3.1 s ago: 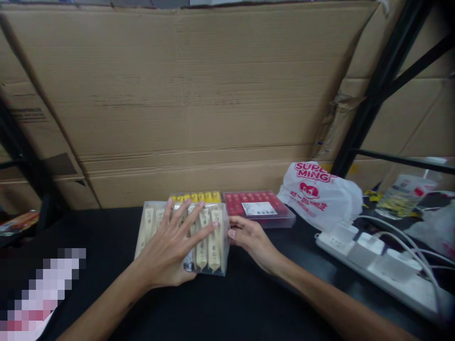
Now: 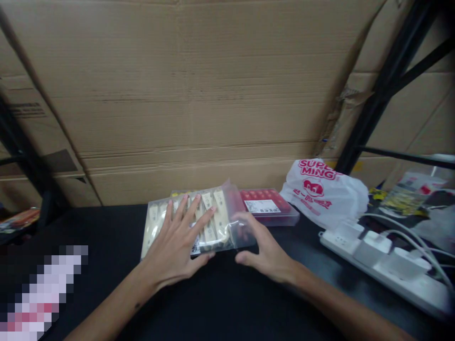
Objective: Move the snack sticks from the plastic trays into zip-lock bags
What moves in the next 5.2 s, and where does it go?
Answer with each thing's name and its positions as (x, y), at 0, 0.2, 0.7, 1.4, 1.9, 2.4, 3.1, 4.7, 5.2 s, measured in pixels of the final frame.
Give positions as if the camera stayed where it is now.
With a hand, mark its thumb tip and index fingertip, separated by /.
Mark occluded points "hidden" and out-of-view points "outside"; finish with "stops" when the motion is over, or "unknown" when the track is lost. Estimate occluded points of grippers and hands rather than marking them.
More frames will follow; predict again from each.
clear plastic box with white label: (188, 225) (190, 232) (196, 237) (196, 241) (190, 252) (195, 254) (180, 236) hidden hidden
bunch of beige snack packets: (191, 225) (192, 232) (197, 237) (198, 241) (200, 246) (214, 246) (219, 242) (212, 267) (212, 269)
left hand: (211, 253)/(216, 211) (212, 259)/(223, 220) (221, 267)/(227, 218) (219, 272)/(228, 225) (158, 238)/(153, 224) (175, 217)/(165, 200) (167, 202)/(153, 181) unknown
right hand: (232, 252)/(231, 224) (236, 227)/(235, 216) (235, 230)/(228, 216) (227, 239)/(246, 244) (242, 228)/(238, 239) (245, 238)/(245, 240) (244, 250)/(240, 243) (245, 236)/(253, 242) (245, 237)/(254, 244)

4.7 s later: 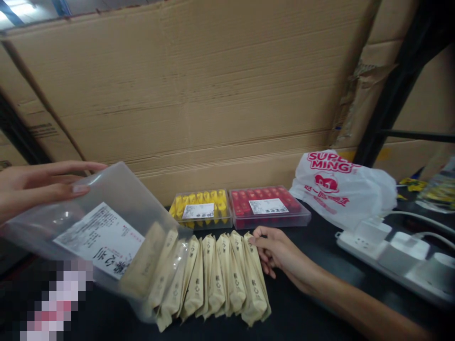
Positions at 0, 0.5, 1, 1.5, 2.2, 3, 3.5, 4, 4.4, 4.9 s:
clear plastic box with white label: hidden hidden (100, 201) (176, 201) (176, 201) (171, 193) (173, 192) (181, 196) (193, 200) (220, 218)
bunch of beige snack packets: (206, 275) (207, 277) (203, 280) (202, 278) (273, 266) (266, 253) stops
beige snack packet: hidden hidden hidden hidden (226, 260) (222, 260) (217, 259) (208, 239) (254, 194) (223, 209)
right hand: (247, 239)/(257, 245) (247, 240)/(258, 247) (248, 239)/(256, 248) (245, 240)/(249, 242) (291, 216)/(297, 221) (215, 248)/(223, 247) (219, 247)/(224, 251) (222, 229)/(223, 241) (263, 183)/(268, 191) unknown

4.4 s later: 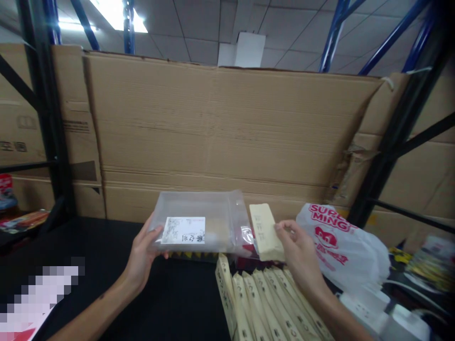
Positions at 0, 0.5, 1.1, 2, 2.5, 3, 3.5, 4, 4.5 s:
clear plastic box with white label: (199, 224) (226, 250) (253, 296) (188, 212) (209, 236) (223, 260) (251, 289) (250, 291) (247, 298)
beige snack packet: (266, 232) (237, 242) (187, 259) (146, 224) (158, 238) (168, 249) (179, 261) (176, 270) (175, 270)
beige snack packet: hidden hidden hidden (223, 301) (257, 239) (222, 253) (198, 259) (191, 267) hidden
left hand: (167, 226)/(167, 215) (185, 241)/(184, 219) (198, 268)/(199, 233) (156, 219)/(155, 216) (169, 232)/(171, 226) (181, 244)/(182, 232) (189, 259)/(197, 237) (194, 266)/(203, 251) (191, 267)/(199, 252)

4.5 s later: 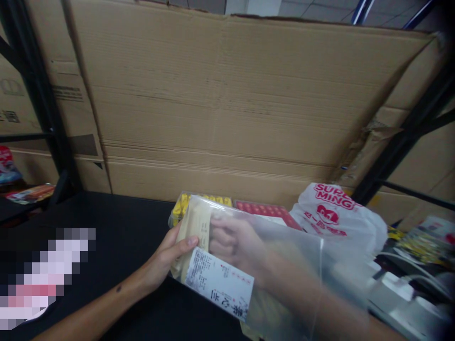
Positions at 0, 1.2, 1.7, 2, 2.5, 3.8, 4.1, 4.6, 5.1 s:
clear plastic box with white label: (249, 263) (189, 193) (198, 204) (200, 206) (201, 206) (225, 229) (237, 252) (183, 188) (193, 198)
beige snack packet: (181, 239) (147, 201) hidden hidden hidden hidden hidden hidden hidden
beige snack packet: hidden (151, 199) (159, 206) (161, 206) (161, 207) (178, 217) (185, 226) (146, 198) (153, 199)
beige snack packet: hidden (243, 288) (229, 271) (228, 277) (230, 277) (210, 245) (193, 235) hidden hidden
beige snack packet: hidden hidden hidden hidden hidden hidden hidden (247, 274) (278, 213)
left hand: (198, 237)/(204, 224) (161, 198)/(164, 194) (169, 204)/(169, 199) (172, 204)/(171, 200) (172, 203)/(172, 199) (186, 213)/(191, 208) (195, 228)/(198, 215) (156, 195)/(159, 194) (166, 199)/(165, 194)

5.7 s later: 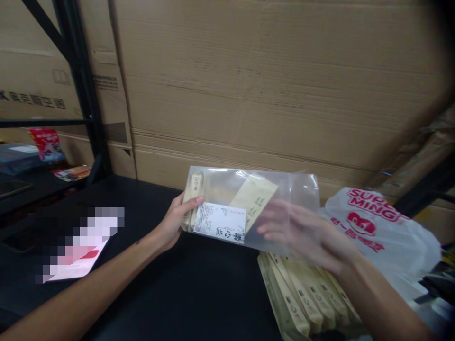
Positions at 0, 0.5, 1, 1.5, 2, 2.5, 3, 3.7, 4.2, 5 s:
clear plastic box with white label: (238, 209) (250, 227) (255, 231) (259, 241) (217, 191) (219, 195) (224, 200) (244, 216) (268, 241) (218, 194)
beige snack packet: (193, 197) (199, 207) (203, 210) (210, 217) (180, 189) (183, 193) (186, 197) (198, 206) (215, 226) (183, 192)
beige snack packet: (250, 203) (223, 210) (226, 215) (225, 220) (192, 189) (194, 193) (198, 197) (210, 206) (230, 228) (194, 193)
beige snack packet: hidden hidden hidden hidden hidden (281, 287) (286, 260) (293, 222) (255, 227) (204, 191)
left hand: (205, 199)/(206, 194) (215, 212)/(215, 202) (216, 214)/(217, 203) (223, 227)/(222, 204) (200, 197)/(194, 188) (202, 200)/(192, 190) (205, 203)/(195, 192) (213, 213)/(205, 201) (230, 240)/(220, 217) (204, 202)/(195, 193)
right hand: (286, 208)/(264, 204) (238, 220)/(220, 212) (238, 222)/(241, 228) (229, 231)/(236, 247) (282, 220)/(290, 236) (276, 271)/(288, 281) unknown

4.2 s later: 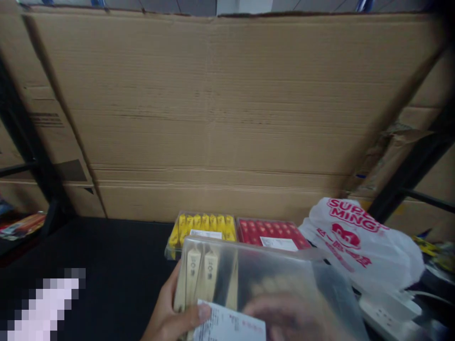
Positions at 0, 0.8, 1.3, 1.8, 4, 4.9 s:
clear plastic box with white label: (252, 294) (196, 232) (205, 237) (205, 238) (208, 245) (223, 273)
beige snack packet: (191, 282) (153, 241) (160, 246) (159, 247) (163, 252) (174, 265)
beige snack packet: (209, 282) (167, 238) (175, 241) (174, 242) (177, 249) (189, 262)
beige snack packet: (232, 286) (178, 232) hidden hidden hidden hidden
beige snack packet: hidden (290, 334) (264, 315) (317, 256) (191, 244) (203, 260)
left hand: (205, 311)/(199, 262) (178, 251)/(171, 233) (182, 256)/(175, 239) (180, 261)/(175, 236) (186, 266)/(178, 239) (192, 272)/(192, 258)
right hand: outside/(245, 326) (268, 289)/(284, 302) (259, 301)/(251, 287) (358, 272)/(376, 264) unknown

